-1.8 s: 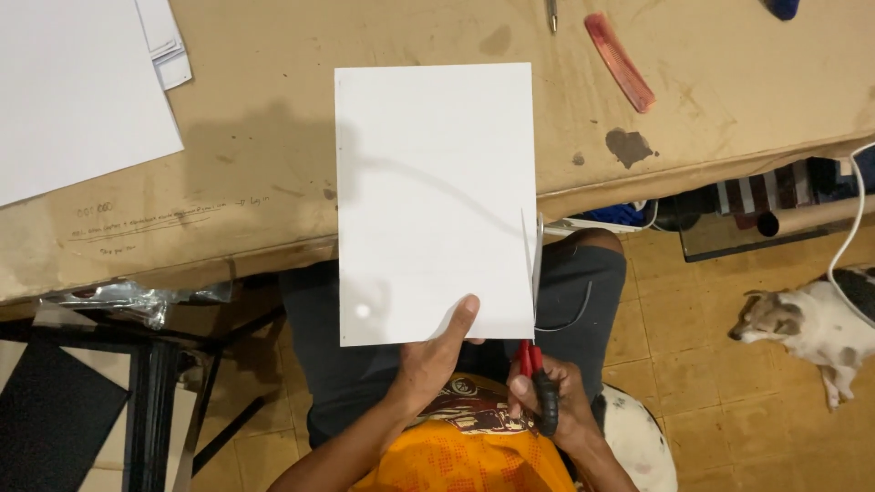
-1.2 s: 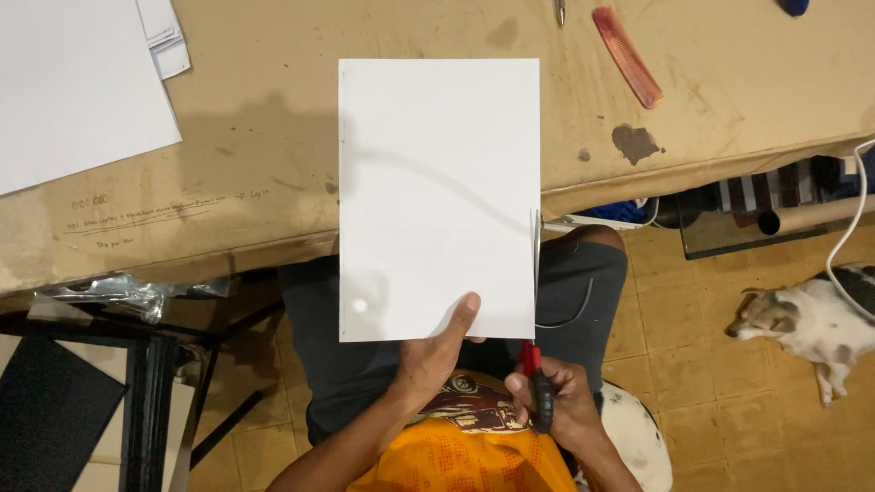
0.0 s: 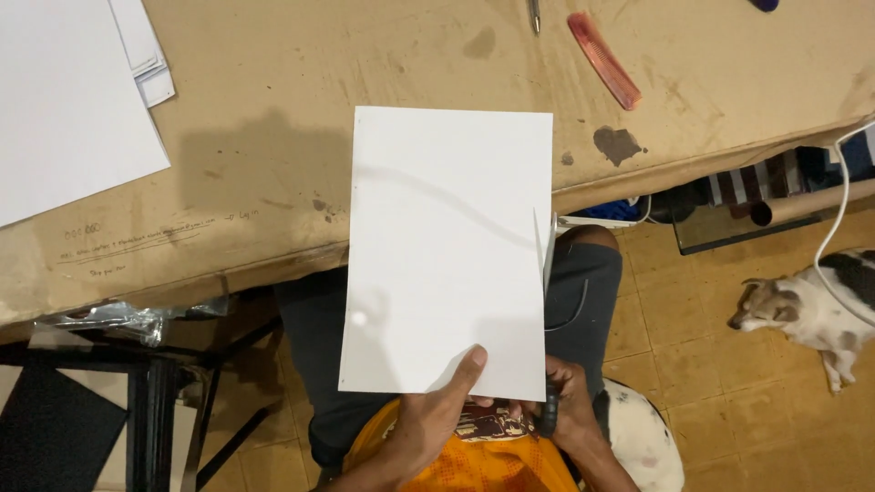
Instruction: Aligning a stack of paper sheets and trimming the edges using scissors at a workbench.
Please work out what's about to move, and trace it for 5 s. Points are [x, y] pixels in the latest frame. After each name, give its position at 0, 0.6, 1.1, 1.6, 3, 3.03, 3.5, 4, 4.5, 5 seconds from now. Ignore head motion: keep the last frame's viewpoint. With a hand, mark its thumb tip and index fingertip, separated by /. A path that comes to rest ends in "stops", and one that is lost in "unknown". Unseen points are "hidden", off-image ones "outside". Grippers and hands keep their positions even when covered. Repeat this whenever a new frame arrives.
stapled white paper stack: [448, 253] [446, 253] [447, 263] [447, 275] [453, 300] [453, 300] [452, 312] [436, 310] [354, 131] [422, 162]
red-handled scissors: [547, 348] [545, 354] [544, 349] [545, 347] [549, 336] [550, 336] [555, 332] [548, 320] [558, 324] [563, 332]
left hand: [481, 355]/[477, 347] [479, 355]/[480, 352] [477, 365]/[476, 362] [480, 366]/[463, 360] [473, 396]/[422, 362] [474, 397]/[424, 364] [469, 414]/[417, 360] [429, 407]/[382, 367] [383, 282]/[402, 260] [514, 248]/[518, 252]
right hand: [511, 388]/[504, 371] [512, 391]/[503, 373] [501, 391]/[502, 361] [504, 378]/[502, 351] [504, 367]/[504, 350] [503, 367]/[503, 348] [509, 352]/[507, 338] [513, 346]/[516, 346] [528, 360]/[535, 370] [544, 377]/[533, 383]

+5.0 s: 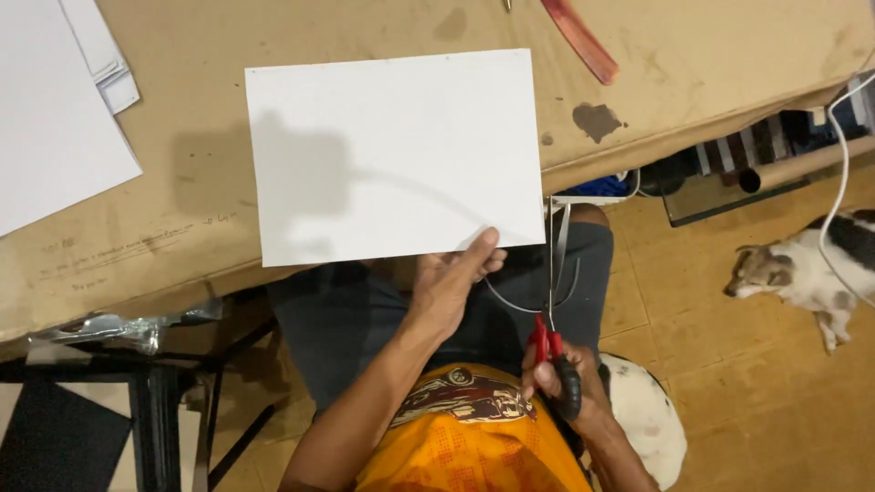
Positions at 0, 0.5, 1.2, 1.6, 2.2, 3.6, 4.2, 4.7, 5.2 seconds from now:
stapled white paper stack: [395, 157] [394, 158] [400, 168] [405, 173] [405, 174] [405, 176] [414, 218] [414, 219] [417, 226]
left hand: [493, 239]/[499, 242] [518, 233]/[511, 223] [519, 249]/[509, 233] [522, 250]/[507, 233] [522, 253]/[510, 236] [486, 239]/[469, 225] [492, 285]/[486, 282] [491, 287]/[483, 283] [492, 299]/[488, 297]
right hand: [531, 365]/[522, 371] [542, 364]/[521, 378] [519, 359]/[509, 361] [515, 358]/[515, 380] [510, 358]/[514, 381] [516, 363]/[516, 384] [512, 351]/[521, 376] [505, 352]/[500, 348] [529, 355]/[513, 361]

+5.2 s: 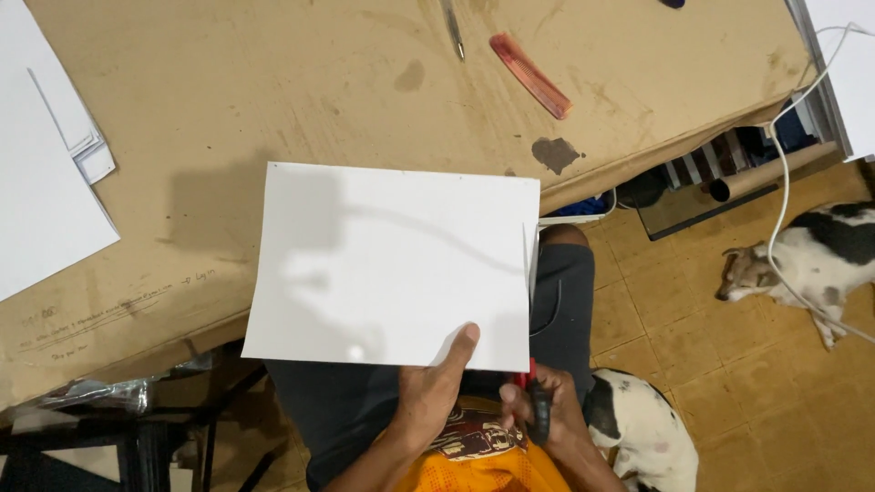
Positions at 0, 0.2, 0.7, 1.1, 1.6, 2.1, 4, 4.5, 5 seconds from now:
stapled white paper stack: [395, 267] [390, 286] [390, 286] [392, 300] [393, 302] [389, 303] [336, 189] [339, 197] [343, 210]
red-handled scissors: [532, 359] [529, 351] [531, 355] [529, 351] [530, 350] [527, 353] hidden hidden [669, 147]
left hand: [474, 333]/[471, 331] [472, 348]/[472, 343] [471, 350]/[471, 336] [468, 364]/[461, 348] [468, 366]/[454, 345] [466, 369]/[452, 345] [238, 246]/[233, 191] [167, 208]/[147, 163] [305, 260]/[244, 199]
right hand: [517, 386]/[504, 392] [494, 387]/[493, 372] [501, 390]/[489, 368] [503, 382]/[493, 365] [486, 395]/[489, 369] [486, 395]/[487, 360] unknown

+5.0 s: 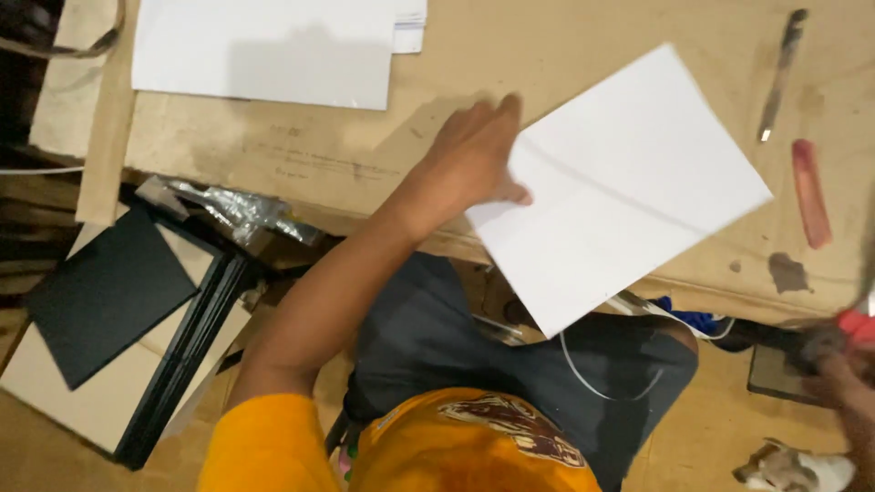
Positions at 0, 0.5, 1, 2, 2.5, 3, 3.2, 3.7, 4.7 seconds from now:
stapled white paper stack: [615, 191] [570, 233] [601, 241] [596, 251] [593, 251] [582, 250] [588, 252] [575, 262] [572, 264]
red-handled scissors: [855, 312] [677, 391] [702, 426] [663, 411] [662, 412] [678, 416] [679, 423] [669, 416] [669, 420]
left hand: [528, 209]/[513, 128] [568, 338]/[542, 359] [651, 338]/[621, 309] [653, 350]/[631, 310] [655, 351]/[633, 311] [646, 352]/[624, 325] [652, 353]/[630, 315] [642, 364]/[624, 347] [645, 368]/[626, 354]
right hand: [828, 355]/[844, 349] [600, 413]/[610, 408] [629, 456]/[607, 449] [590, 433]/[588, 440] [587, 434]/[588, 440] [600, 437]/[595, 447] [612, 453]/[594, 453] [590, 434]/[594, 447] [596, 447]/[593, 453]

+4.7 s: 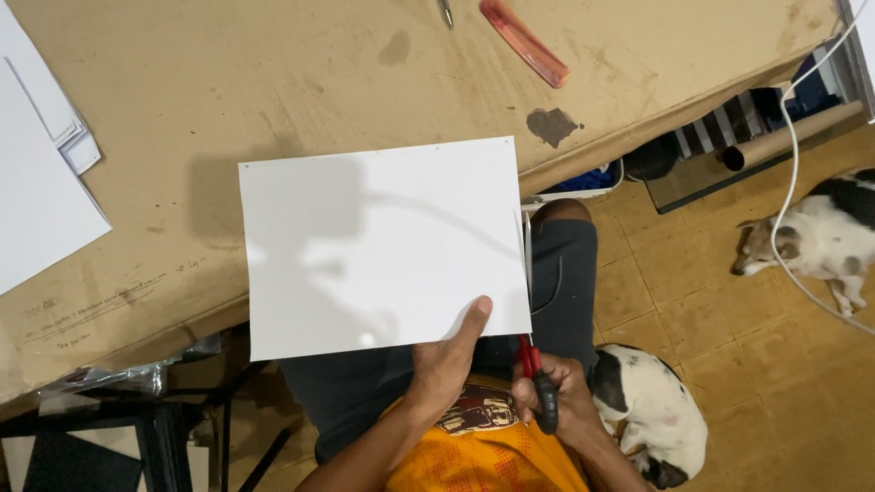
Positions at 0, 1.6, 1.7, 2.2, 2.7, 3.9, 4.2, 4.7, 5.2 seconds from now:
stapled white paper stack: [384, 249] [352, 135] [352, 135] [260, 172] [1, 425] [1, 425] hidden hidden hidden
red-handled scissors: [528, 336] [608, 19] stops
loose white paper sheet: [34, 180] [34, 180] outside [93, 142] [307, 69] [371, 93] [381, 90] [369, 97] [361, 105]
left hand: [486, 302]/[476, 296] [109, 174]/outside [111, 186]/[20, 150] outside outside [253, 308]/[209, 281] [245, 309]/[211, 283] [244, 309]/[215, 286] [262, 314]/[228, 280]
right hand: [512, 386]/[518, 390] [476, 40]/[541, 108] [486, 77]/[503, 82] [416, 144]/[446, 113] [502, 21]/[582, 73] [417, 87]/[428, 10] [436, 79]/[496, 8] [417, 87]/[437, 43] [432, 75]/[498, 8]

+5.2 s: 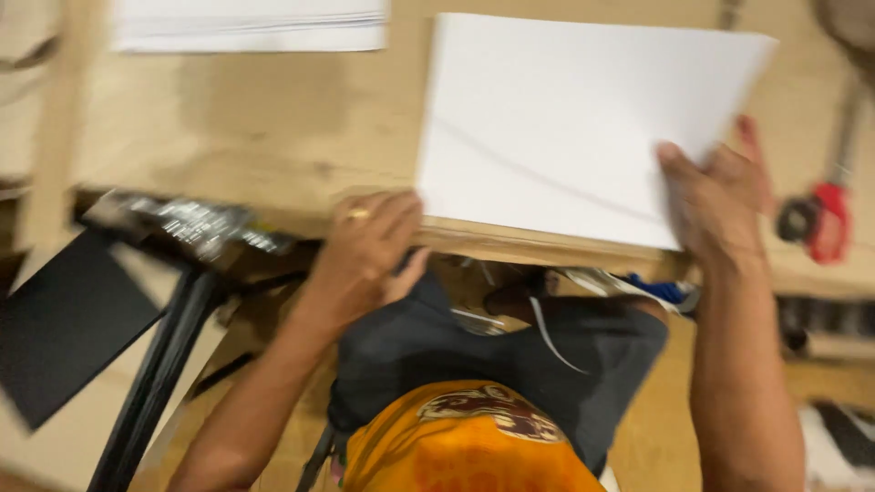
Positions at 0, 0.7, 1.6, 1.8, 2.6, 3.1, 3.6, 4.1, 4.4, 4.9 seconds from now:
loose white paper sheet: [574, 130] [554, 137] stops
left hand: [425, 250]/[424, 207] [432, 261]/[443, 214] [455, 259]/[442, 208] [454, 268]/[468, 211] [549, 287]/[538, 220] [460, 262]/[448, 208] [433, 230]/[439, 205] [442, 202]/[445, 191] [465, 226]/[464, 207] [445, 205]/[417, 192]
right hand: [668, 144]/[744, 125] [651, 197]/[692, 134] [586, 239]/[576, 207] [469, 259]/[478, 211] [627, 267]/[637, 235] [646, 255]/[640, 238] [566, 240]/[566, 235] [508, 214]/[512, 209] [477, 222]/[469, 205] [705, 256]/[701, 250]

